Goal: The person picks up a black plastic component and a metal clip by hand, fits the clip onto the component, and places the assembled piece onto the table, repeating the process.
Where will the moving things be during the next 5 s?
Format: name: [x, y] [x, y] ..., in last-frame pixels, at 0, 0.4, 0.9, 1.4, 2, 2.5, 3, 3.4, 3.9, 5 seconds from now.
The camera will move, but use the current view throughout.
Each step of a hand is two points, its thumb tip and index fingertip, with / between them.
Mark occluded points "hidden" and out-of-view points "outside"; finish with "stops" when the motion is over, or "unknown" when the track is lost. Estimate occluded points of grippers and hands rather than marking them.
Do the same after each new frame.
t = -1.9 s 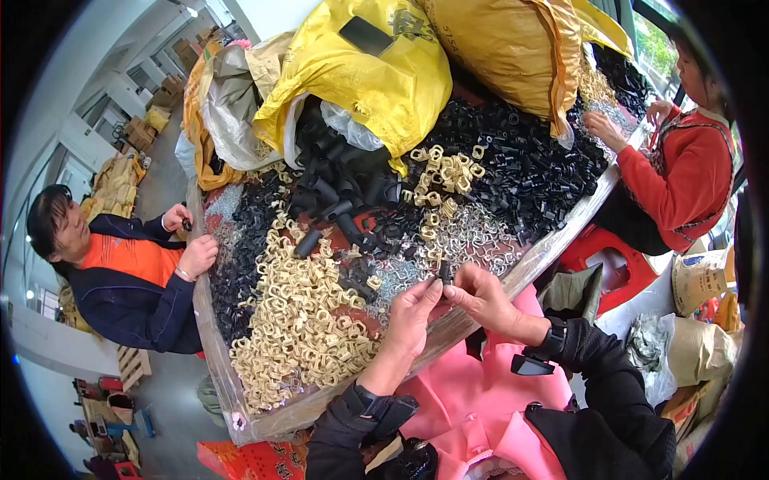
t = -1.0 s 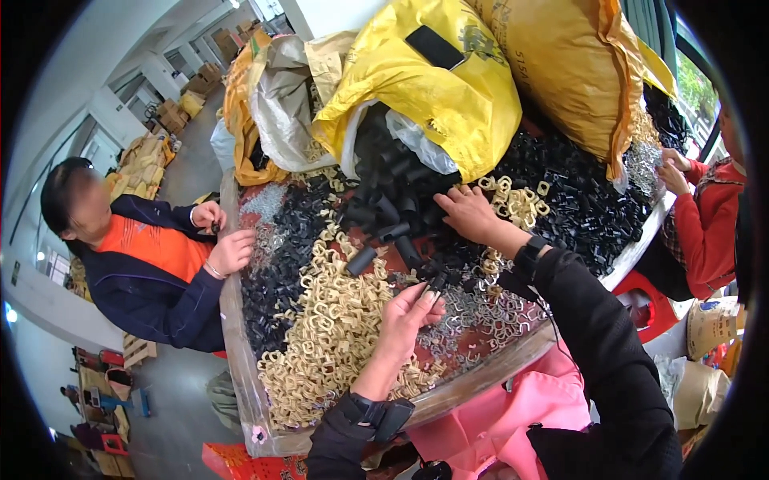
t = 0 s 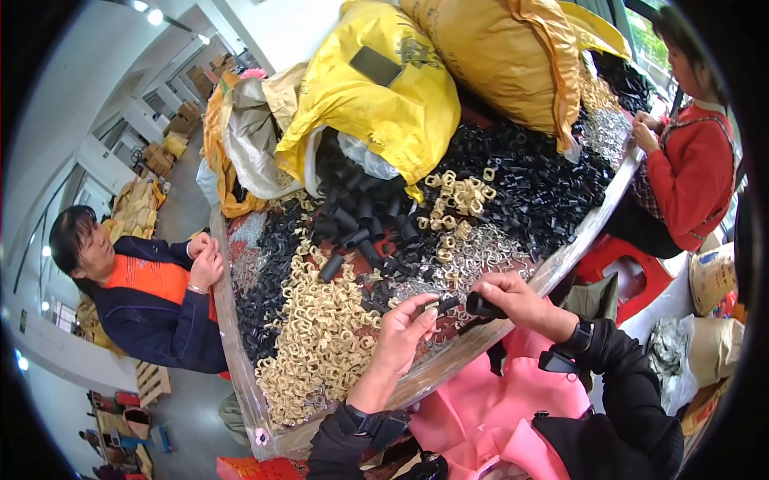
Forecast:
black plastic component with clip: [443, 306] [458, 323] [463, 323] hidden hidden hidden hidden hidden hidden hidden
black plastic tube: [485, 305] [481, 325] [481, 327] [513, 325] hidden hidden hidden hidden hidden hidden
black plastic component: [377, 300] [377, 300] [377, 300] [377, 300] [385, 293] [379, 296] [400, 314] [399, 329] [422, 314] [421, 301]
left hand: [436, 311]/[437, 295] [462, 330]/[464, 313] [470, 325]/[473, 311] [496, 326]/[488, 306] [393, 321]/[382, 304] [370, 304]/[374, 297] [384, 318]/[395, 305] [395, 333]/[406, 322] [435, 318]/[431, 311] [435, 296]/[435, 303]
right hand: [484, 282]/[473, 293] [473, 307]/[472, 308] [471, 306]/[470, 306] [506, 344]/[501, 306] [559, 307]/[562, 296] [520, 311]/[519, 304] [465, 327]/[464, 320] [450, 325]/[449, 317] [447, 309]/[449, 304] [444, 307]/[444, 309]

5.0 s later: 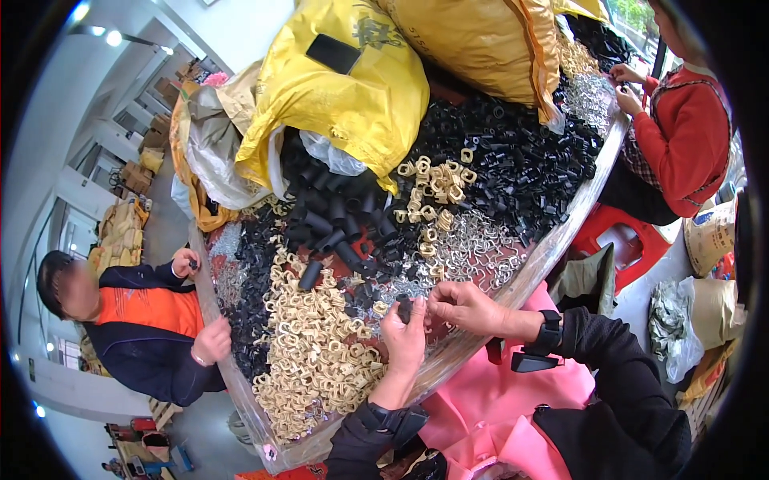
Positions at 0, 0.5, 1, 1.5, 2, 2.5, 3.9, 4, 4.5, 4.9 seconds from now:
black plastic component: [405, 308] [405, 308] [412, 313] [415, 317] [414, 313] [441, 322] [435, 304] [436, 305] [437, 294] [437, 291]
silver metal clip: hidden hidden hidden hidden hidden hidden [464, 255] [464, 261] [461, 291] [450, 294]
left hand: [422, 297]/[422, 303] [415, 295]/[420, 302] [427, 302]/[425, 306] [429, 310]/[426, 313] [429, 312]/[430, 305] [432, 326]/[440, 308] [429, 315]/[439, 307] [430, 315]/[440, 306] [431, 303]/[439, 293] [431, 302]/[439, 290]
right hand: [431, 308]/[433, 309] [434, 309]/[437, 302] [435, 305]/[437, 310] [441, 312]/[442, 316] [445, 310]/[447, 314] [458, 330]/[459, 322] [471, 255]/[473, 254] [470, 260]/[472, 263] [465, 290]/[471, 299] [457, 298]/[463, 305]

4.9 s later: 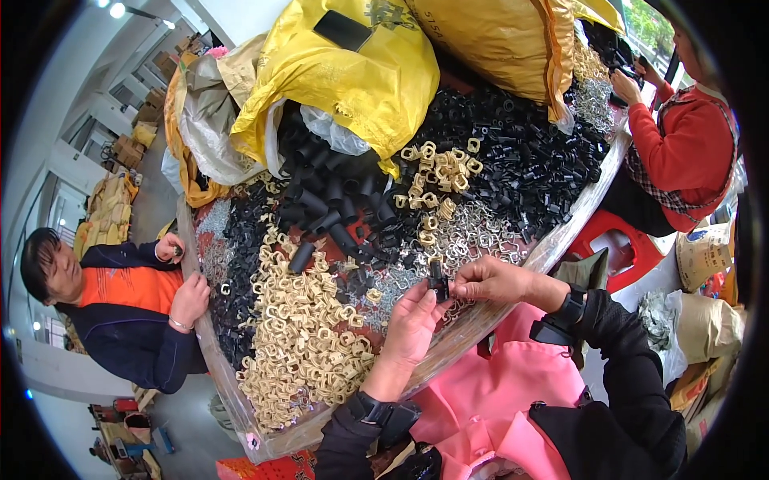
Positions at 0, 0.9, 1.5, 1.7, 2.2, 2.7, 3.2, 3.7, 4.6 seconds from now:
black plastic component: [439, 282] [453, 301] [457, 305] [460, 307] [446, 307] [420, 295] [451, 307] [434, 312] [463, 286]
silver metal clip: [448, 286] [457, 306] [452, 310] [450, 311] [446, 314] [422, 301] hidden hidden hidden
beige plastic ring: hidden hidden hidden hidden hidden [449, 276] [456, 318] [442, 320] [465, 298]
left hand: [429, 293]/[438, 281] [440, 312]/[449, 299] [446, 316]/[456, 304] [453, 319]/[462, 308] [433, 317]/[445, 310] [414, 307]/[423, 299] [442, 318]/[449, 307] [435, 319]/[432, 307] [457, 301]/[463, 292]
right hand: [456, 290]/[461, 299] [472, 316]/[474, 309] [478, 328]/[477, 320] [477, 329]/[479, 319] [462, 321]/[466, 305] [452, 281]/[454, 277] [463, 318]/[467, 316] [472, 311]/[480, 296] [486, 281]/[481, 278]

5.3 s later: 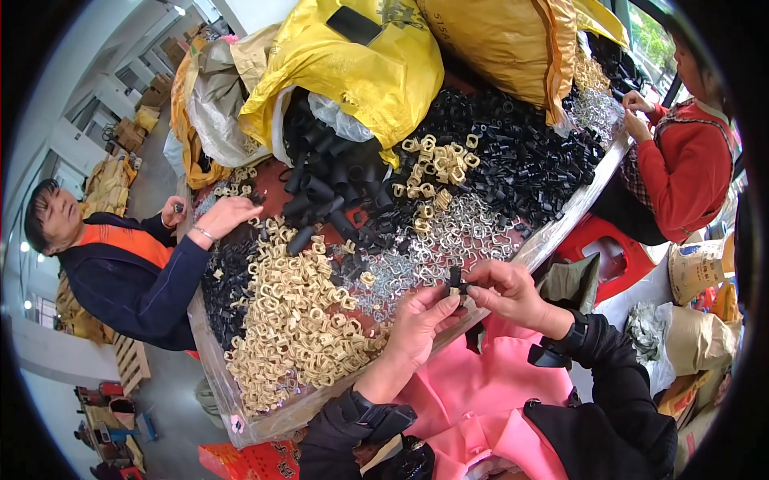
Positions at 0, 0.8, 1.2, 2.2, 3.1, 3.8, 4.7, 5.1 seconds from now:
black plastic component: [455, 282] [425, 286] [353, 256] [436, 291] [439, 318] hidden hidden hidden
black plastic tube: hidden hidden [377, 188] [461, 283] [459, 321] [467, 315] [507, 327] [501, 341]
left hand: [453, 297]/[460, 285] [416, 286]/[427, 282] [363, 258]/[365, 251] [428, 295]/[431, 283] [452, 321]/[454, 310] [443, 304]/[429, 272] [494, 306]/[493, 281] [503, 293]/[500, 256]
right hand: [472, 294]/[467, 281] [431, 284]/[430, 269] [382, 207]/[384, 188] [457, 300]/[451, 269] [456, 340]/[447, 307] [473, 347]/[445, 288] [501, 342]/[493, 317] [496, 358]/[487, 336]

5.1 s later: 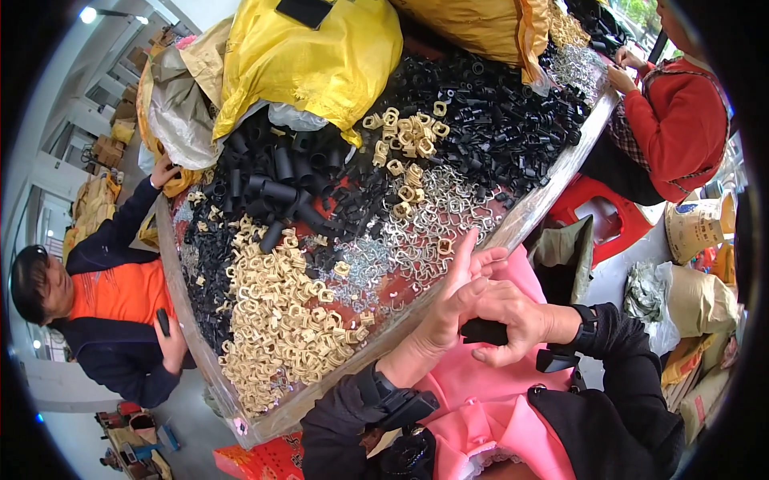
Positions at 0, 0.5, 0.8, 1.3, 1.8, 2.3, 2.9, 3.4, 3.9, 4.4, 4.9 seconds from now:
beige plastic ring: [445, 246] [445, 246] [445, 246] [447, 254] [460, 242] [494, 200] hidden hidden [449, 192] stops
black plastic component: hidden hidden hidden hidden hidden hidden hidden hidden [376, 239] [365, 306] [370, 303]
left hand: [480, 281]/[478, 235] [350, 243]/[331, 222] [365, 229]/[349, 207] [323, 237]/[313, 231] [325, 272]/[317, 259] [337, 307]/[333, 295] [399, 238]/[391, 218] [432, 211]/[425, 194] [378, 250]/[369, 232] [355, 312]/[365, 299] [360, 312]/[368, 296]
right hand: [480, 349]/[469, 326] [551, 328]/[539, 297] [479, 280]/[470, 259] [460, 256]/[456, 245] [470, 240]/[463, 232] [498, 179]/[484, 184] [456, 101]/[455, 90] [444, 100]/[448, 95] [416, 244]/[413, 236] [402, 285]/[403, 278] [394, 287]/[397, 279]

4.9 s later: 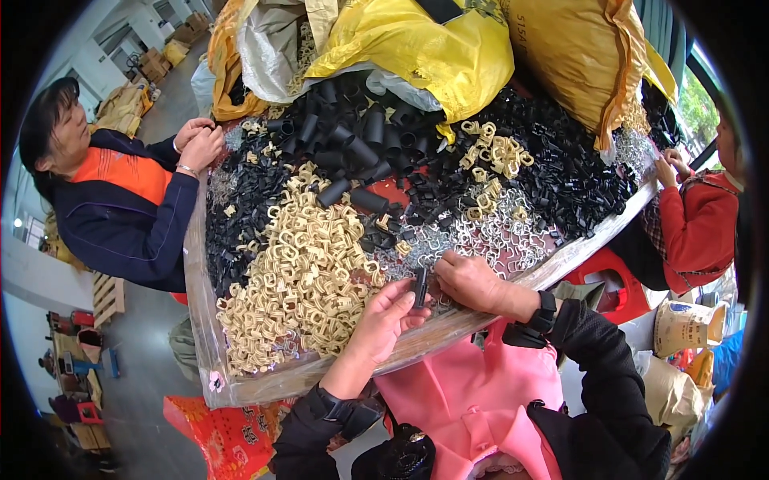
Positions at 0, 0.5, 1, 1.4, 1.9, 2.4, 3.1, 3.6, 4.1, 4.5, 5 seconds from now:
black plastic component: [421, 288] [419, 286] [423, 283] [416, 283] [429, 293] [434, 307] [448, 293] [461, 297] [459, 297] [458, 292] [454, 290]
left hand: [409, 294]/[417, 281] [407, 292]/[416, 280] [410, 289]/[419, 278] [406, 290]/[415, 278] [434, 303]/[441, 291] [462, 308]/[459, 307] [449, 298]/[460, 282] [454, 310]/[462, 295] [455, 312]/[461, 297] [451, 309]/[457, 295] [450, 306]/[454, 291]
right hand: [441, 281]/[447, 275] [440, 282]/[445, 273] [455, 273]/[459, 268] [451, 280]/[455, 274] [461, 299]/[462, 294] [465, 294]/[463, 298] [473, 305]/[477, 300] [472, 318]/[475, 311] [465, 313]/[472, 308] [466, 313]/[467, 305] [463, 309]/[465, 302]

